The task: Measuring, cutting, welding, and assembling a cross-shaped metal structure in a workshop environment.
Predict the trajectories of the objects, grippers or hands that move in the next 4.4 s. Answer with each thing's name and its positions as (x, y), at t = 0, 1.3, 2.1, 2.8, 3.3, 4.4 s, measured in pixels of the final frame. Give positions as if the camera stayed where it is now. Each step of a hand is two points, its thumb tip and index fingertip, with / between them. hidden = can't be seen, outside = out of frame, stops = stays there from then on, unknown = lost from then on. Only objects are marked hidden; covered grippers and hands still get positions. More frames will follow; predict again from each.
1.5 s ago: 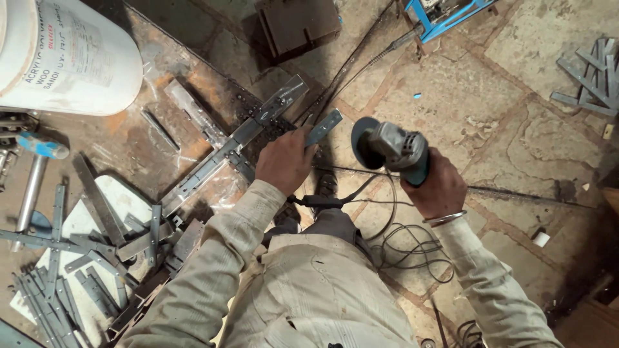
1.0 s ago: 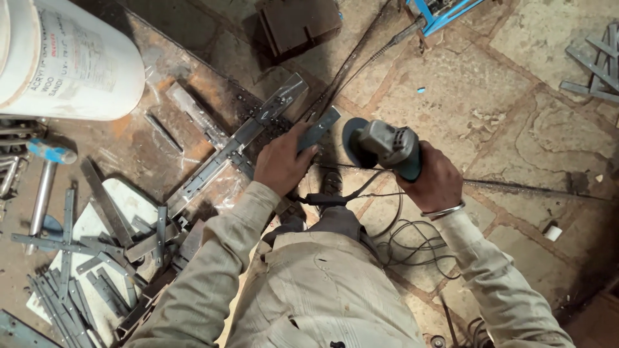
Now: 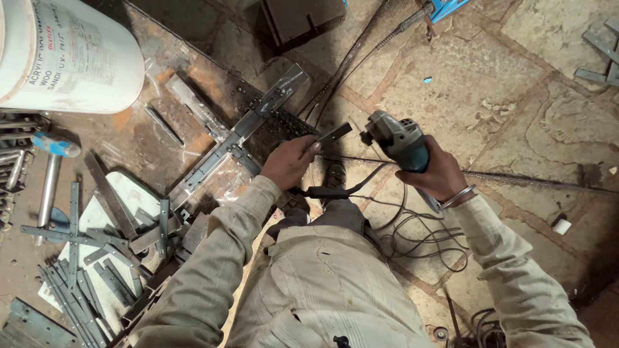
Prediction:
teal angle grinder: (404, 147) (368, 156) (390, 148) (371, 159) (374, 153) (374, 163)
flat metal strip with holes: (319, 142) (280, 123) (288, 127) (280, 128) (280, 133) (270, 158)
left hand: (318, 143)/(317, 145) (272, 112)/(276, 132) (287, 113)/(285, 125) (274, 114)/(268, 123) (276, 120)/(271, 126) (264, 147)/(268, 146)
right hand: (399, 175)/(415, 140) (388, 173)/(397, 143) (392, 169)/(413, 141) (385, 172)/(398, 149) (384, 165)/(397, 141) (381, 176)/(388, 151)

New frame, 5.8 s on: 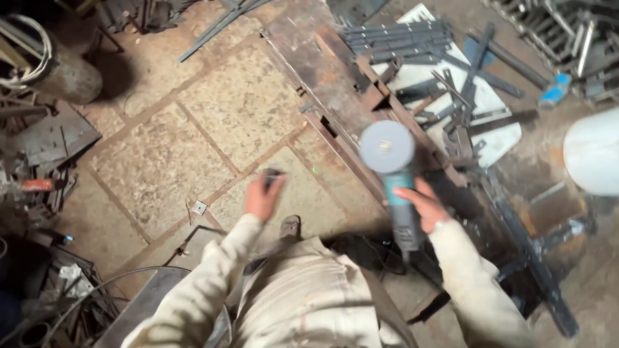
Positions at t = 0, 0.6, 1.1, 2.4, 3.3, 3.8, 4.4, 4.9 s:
teal angle grinder: (397, 184) (306, 55) (310, 59) (463, 144) hidden hidden hidden hidden
flat metal strip with holes: (272, 178) (193, 196) (217, 169) (541, 338) (611, 339) (618, 316) (594, 302) (589, 300)
left hand: (287, 179)/(283, 177) (204, 192)/(208, 198) (228, 167)/(232, 175) (536, 301)/(532, 302) (569, 331)/(563, 320) outside/(611, 299) (571, 309)/(572, 296) (565, 308)/(572, 296)
right hand: (400, 192)/(396, 180) (308, 67)/(310, 75) (308, 96)/(329, 80) outside outside outside (605, 302)/outside (601, 299)/(617, 291)

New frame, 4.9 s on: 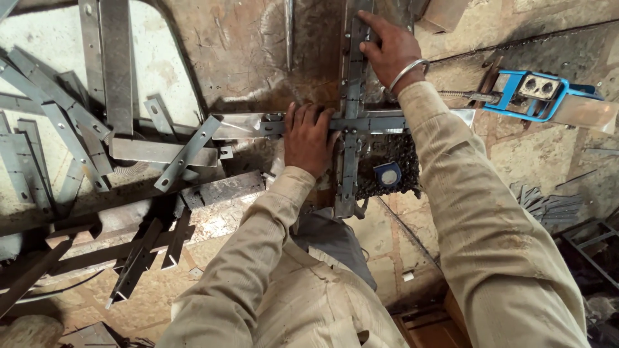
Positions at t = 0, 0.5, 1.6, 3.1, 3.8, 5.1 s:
flat metal strip with holes: (356, 66) (358, 68) (352, 79) (342, 70) (341, 74) (340, 79)
left hand: (338, 132)/(330, 109) (338, 132)/(329, 109) (335, 132)/(326, 103) (335, 102)/(340, 65) (302, 129)/(339, 70) (300, 128)/(342, 69)
right hand: (362, 46)/(362, 11) (362, 47)/(360, 11) (356, 68)/(366, 31) (320, 146)/(342, 110) (324, 147)/(345, 113) (320, 150)/(340, 118)

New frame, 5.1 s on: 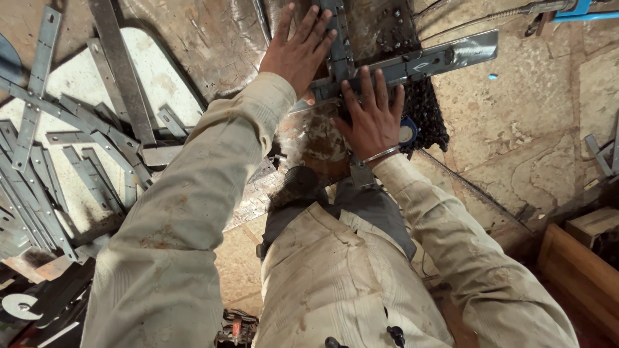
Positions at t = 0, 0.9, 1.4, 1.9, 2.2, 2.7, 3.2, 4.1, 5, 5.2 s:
flat metal strip with holes: (337, 39) (333, 36) (335, 43) (341, 45) (341, 42) (343, 41) (343, 40) (346, 51) (345, 48) (351, 47)
black welding torch: hidden hidden hidden hidden hidden hidden hidden (403, 188) (432, 221) (470, 204)
left hand: (310, 103)/(335, 27) (324, 16)/outside (328, 11)/outside (332, 6)/outside (334, 3)/outside outside outside (335, 21)/outside (332, 15)/outside (339, 9)/outside
right hand: (333, 120)/(346, 81) (339, 125)/(356, 89) (348, 117)/(364, 86) (349, 117)/(357, 87) (348, 116)/(352, 89) (350, 112)/(355, 85) (338, 119)/(352, 86) (403, 198)/(417, 180) (433, 224)/(436, 212) (451, 221)/(464, 213)

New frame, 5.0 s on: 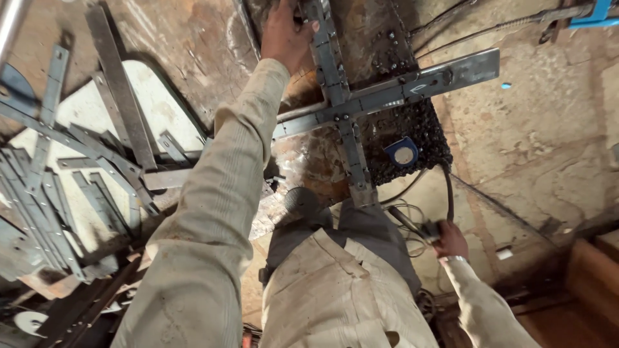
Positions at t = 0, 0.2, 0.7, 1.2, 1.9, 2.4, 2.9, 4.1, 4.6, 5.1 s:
flat metal strip with holes: (328, 56) (335, 55) (334, 40) (334, 37) (340, 33) (341, 31) (340, 30) (310, 44) (308, 63) (307, 86)
black welding torch: (430, 232) (465, 215) (395, 161) (378, 156) (376, 156) (387, 153) (388, 153) (375, 155) (456, 213) (422, 194)
left hand: (313, 25)/outside (320, 18)/(307, 10) outside/(312, 2) outside/(317, 6) outside outside/(319, 10) outside (280, 0)/(286, 24) unknown
right hand: (432, 235)/(434, 223) (446, 232)/(459, 224) (397, 184)/(394, 192) (379, 174)/(376, 183) (377, 173)/(375, 180) (383, 172)/(381, 173) (389, 173)/(386, 182) (376, 174)/(379, 184) (458, 229)/(461, 214) (427, 208)/(433, 197)

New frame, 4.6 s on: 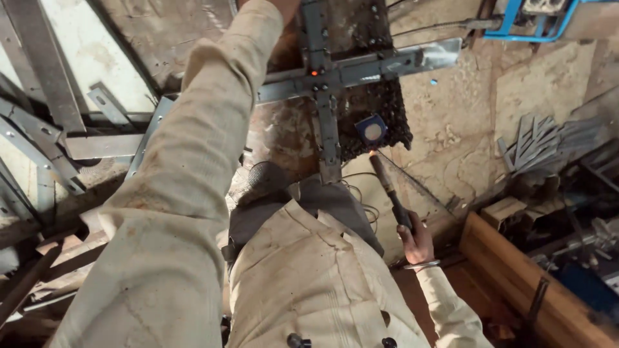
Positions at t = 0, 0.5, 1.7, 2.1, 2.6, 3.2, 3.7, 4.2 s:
flat metal strip with holes: (270, 46) (271, 65) (271, 65) (271, 65) (271, 65) (271, 65) (271, 65) (289, 31)
flat-bar metal cross: (321, 79) (321, 79) (321, 79) (321, 79) (321, 79) (285, 114) (287, 115) (304, 112)
black welding torch: (399, 208) (362, 194) (311, 190) (317, 199) (316, 207) hidden hidden hidden
right hand: (402, 221)/(402, 209) (371, 207)/(373, 198) (314, 188)/(317, 180) (320, 205)/(324, 198) (307, 216)/(314, 205) (299, 183)/(312, 169) (292, 169)/(310, 164) (302, 167)/(302, 169)

